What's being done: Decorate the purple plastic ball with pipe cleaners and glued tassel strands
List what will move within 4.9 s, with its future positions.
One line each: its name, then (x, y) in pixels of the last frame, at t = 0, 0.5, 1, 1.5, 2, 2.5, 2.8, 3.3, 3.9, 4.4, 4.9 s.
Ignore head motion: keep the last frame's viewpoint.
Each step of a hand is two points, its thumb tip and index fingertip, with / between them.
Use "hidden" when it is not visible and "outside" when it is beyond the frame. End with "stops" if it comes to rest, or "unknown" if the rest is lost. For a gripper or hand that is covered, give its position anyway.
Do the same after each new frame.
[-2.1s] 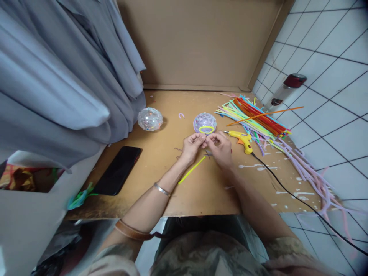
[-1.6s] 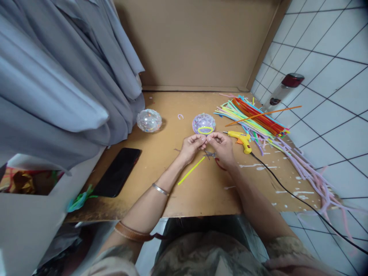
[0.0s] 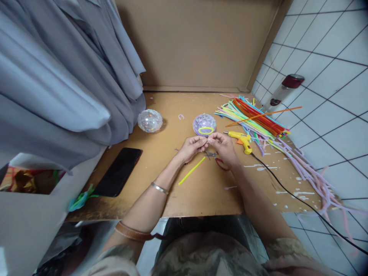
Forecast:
left hand: (208, 141)/(207, 144) (209, 139)/(206, 143) (211, 140)/(209, 143) (207, 137)/(204, 139) (204, 133)/(203, 133) (204, 133)/(203, 135) (209, 137)/(207, 142) (212, 141)/(208, 146) (213, 143)/(208, 149) (212, 144)/(210, 138) (213, 145)/(211, 139)
right hand: (206, 138)/(209, 141) (219, 130)/(221, 134) (211, 137)/(209, 139) (207, 139)/(205, 142) (207, 140)/(205, 142) (207, 139)/(206, 142) (208, 138)/(207, 141) (208, 139)/(208, 141) (207, 139)/(213, 139) (212, 138)/(219, 139) (208, 138)/(216, 142)

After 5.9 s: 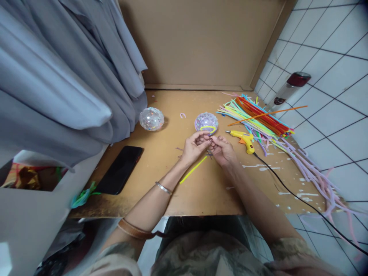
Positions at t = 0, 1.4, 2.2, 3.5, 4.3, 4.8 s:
left hand: (213, 142)/(210, 135) (210, 138)/(208, 138) (211, 141)/(209, 143) (210, 136)/(209, 143) (210, 141)/(208, 145) (209, 137)/(208, 142)
right hand: (210, 137)/(218, 140) (208, 138)/(211, 136) (209, 139)/(208, 142) (211, 138)/(209, 142) (211, 138)/(209, 142) (212, 137)/(209, 138)

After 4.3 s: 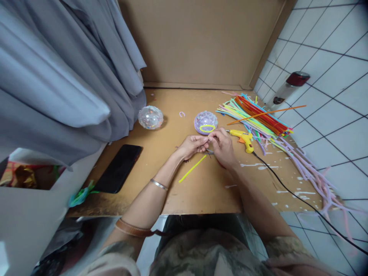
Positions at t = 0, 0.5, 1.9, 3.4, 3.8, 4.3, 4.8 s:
left hand: (210, 139)/(208, 144) (209, 136)/(207, 141) (210, 136)/(207, 141) (211, 138)/(209, 143) (208, 132)/(210, 143) (209, 132)/(207, 144) (211, 134)/(206, 143)
right hand: (211, 137)/(209, 141) (211, 136)/(209, 137) (222, 133)/(219, 137) (211, 135)/(209, 139) stops

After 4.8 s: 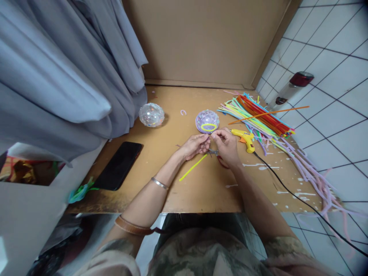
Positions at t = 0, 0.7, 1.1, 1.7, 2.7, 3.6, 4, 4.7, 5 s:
left hand: (212, 133)/(208, 142) (213, 133)/(206, 142) (213, 135)/(206, 142) (209, 129)/(211, 143) (210, 129)/(208, 143) (214, 136)/(208, 144) (201, 124)/(197, 134) (213, 141)/(209, 149) (210, 142)/(209, 151)
right hand: (213, 134)/(211, 138) (212, 135)/(211, 139) (212, 135)/(210, 139) (212, 135)/(211, 139) (212, 135)/(211, 139) (213, 135)/(212, 139) (219, 143)/(218, 141) (220, 156)/(219, 152) (225, 158)/(224, 152)

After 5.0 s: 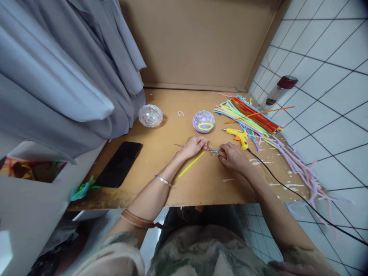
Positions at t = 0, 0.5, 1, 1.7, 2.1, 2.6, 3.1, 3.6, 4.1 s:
red-handled scissors: (217, 153) (223, 152) (216, 141) (211, 149) (212, 152) stops
left hand: (207, 140)/(206, 148) (205, 130)/(201, 138) (203, 126)/(199, 136) (193, 119)/(191, 130) (198, 122)/(196, 132) (198, 123)/(197, 133) stops
right hand: (221, 155)/(220, 150) (224, 154)/(221, 146) (218, 144)/(217, 141) (213, 151)/(211, 154) (212, 125)/(210, 127) (203, 126)/(201, 128) (200, 126)/(201, 127) (195, 125)/(199, 126) (196, 125)/(199, 127)

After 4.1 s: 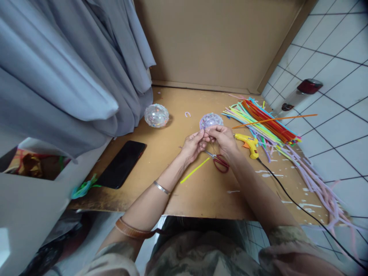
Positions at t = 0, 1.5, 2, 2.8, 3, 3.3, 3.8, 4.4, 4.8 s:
red-handled scissors: (218, 159) (218, 159) (218, 159) (218, 159) (218, 159) (217, 160) (218, 158) (212, 137) (210, 146)
left hand: (207, 127)/(206, 136) (206, 125)/(209, 136) (206, 127)/(209, 136) (212, 136)/(211, 145) (211, 137)/(211, 142) (207, 135)/(210, 139) (204, 134)/(208, 137) (199, 132)/(203, 133) (201, 132)/(202, 140)
right hand: (203, 130)/(206, 132) (209, 131)/(210, 134) (210, 131)/(210, 133) (209, 131)/(210, 135) (210, 130)/(210, 134) (219, 152)/(218, 154) (225, 164)/(218, 156) (217, 137)/(204, 139) (207, 143)/(202, 148)

